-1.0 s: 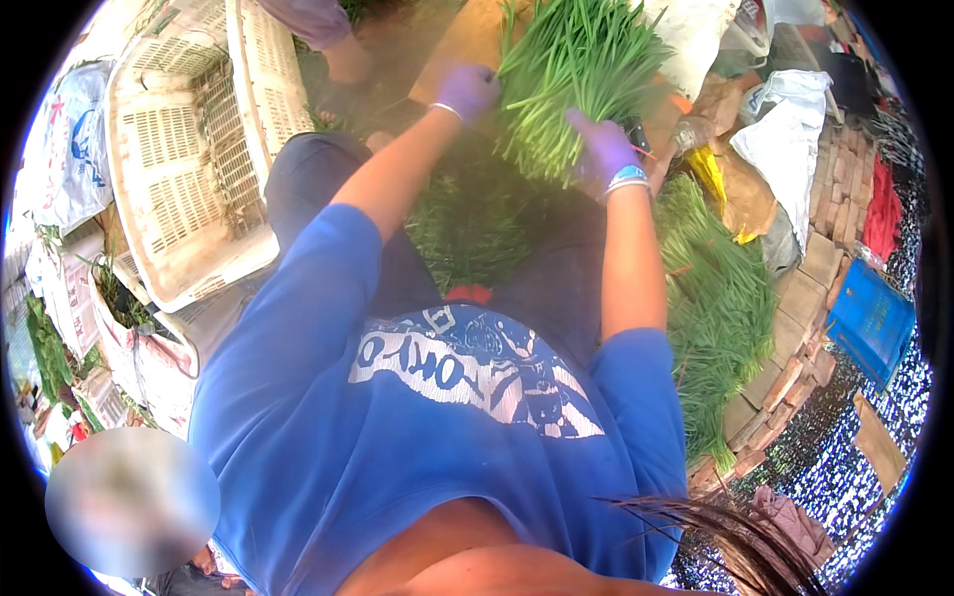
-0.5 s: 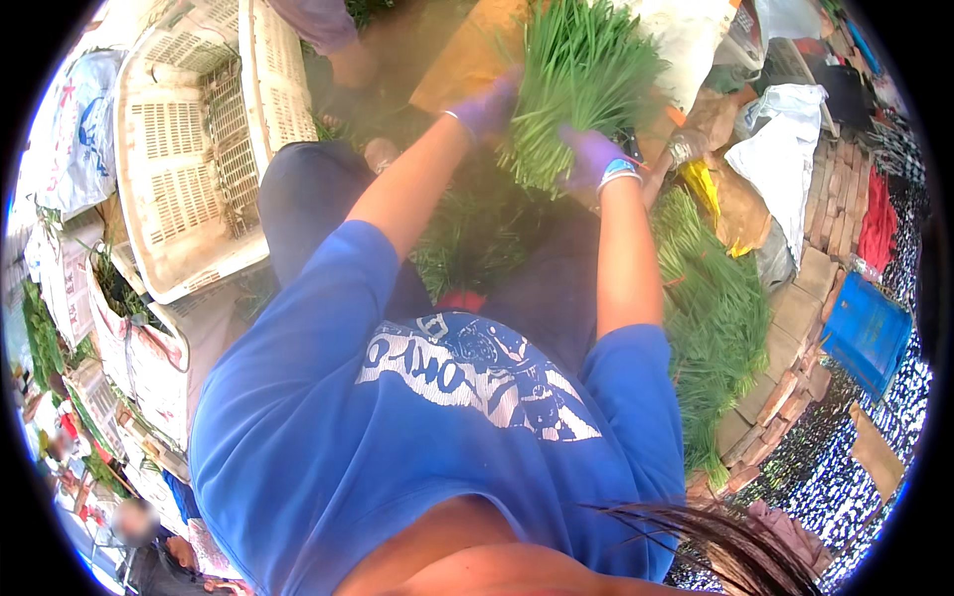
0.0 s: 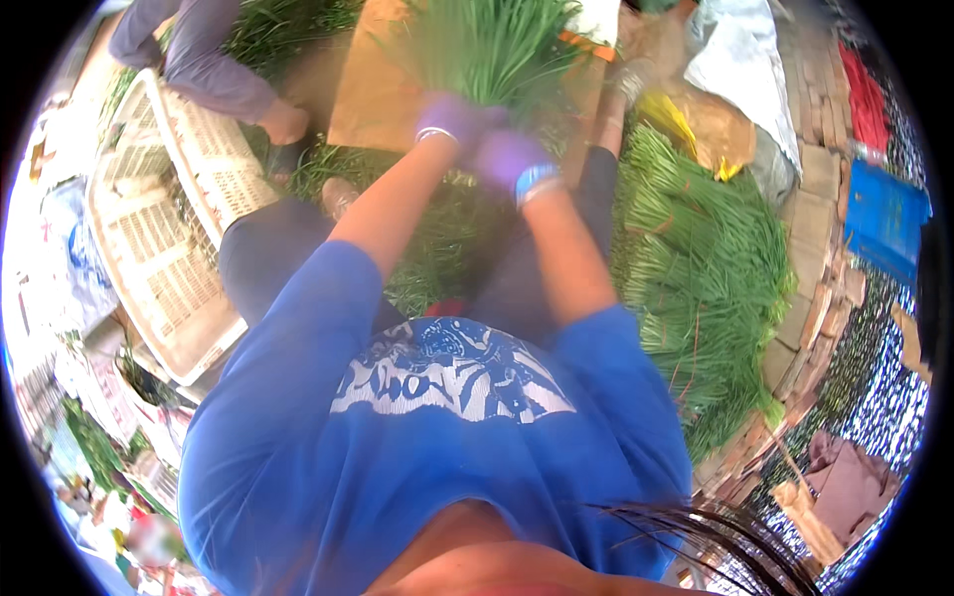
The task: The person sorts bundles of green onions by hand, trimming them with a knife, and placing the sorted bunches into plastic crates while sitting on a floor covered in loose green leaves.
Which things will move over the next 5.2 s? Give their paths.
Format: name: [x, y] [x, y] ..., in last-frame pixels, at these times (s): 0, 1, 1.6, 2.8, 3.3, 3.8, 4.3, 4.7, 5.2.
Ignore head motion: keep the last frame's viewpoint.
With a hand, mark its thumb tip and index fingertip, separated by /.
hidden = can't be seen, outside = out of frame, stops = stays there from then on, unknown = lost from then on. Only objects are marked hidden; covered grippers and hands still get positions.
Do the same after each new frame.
bunch of green onions: [484, 60] [477, 67] [473, 57] [481, 68] [483, 71] [481, 78] [476, 70] [468, 79] [482, 81]
left hand: [501, 128]/[497, 107] [496, 113]/[427, 96] [447, 112]/[436, 93] [434, 91]/[428, 100] [445, 89]/[445, 84] [431, 98]/[434, 93] [425, 100]/[426, 98] [435, 121]/[430, 123] [447, 101]/[437, 111]
right hand: [461, 159]/[484, 155] [525, 121]/[513, 114] [439, 100]/[440, 99] [470, 95]/[472, 102] [469, 96]/[472, 103] [515, 112]/[506, 96] [500, 94]/[486, 90] [442, 108]/[440, 112] [556, 117]/[550, 108]

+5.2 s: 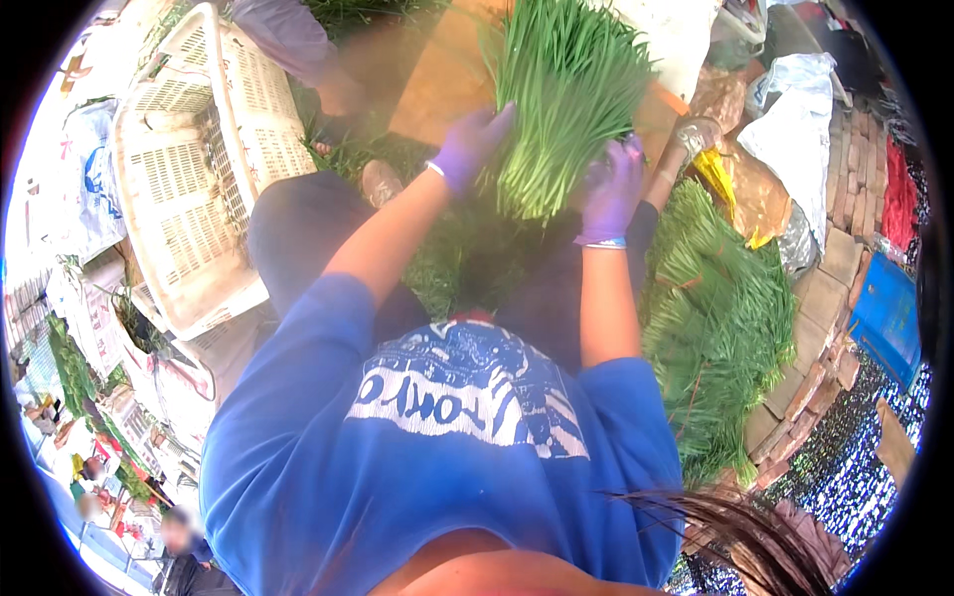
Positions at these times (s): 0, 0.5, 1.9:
left hand: [521, 112]/[506, 118] [535, 103]/[466, 82] [482, 115]/[475, 105]
right hand: [620, 156]/[615, 143] [553, 153]/[572, 158] [551, 139]/[569, 151]

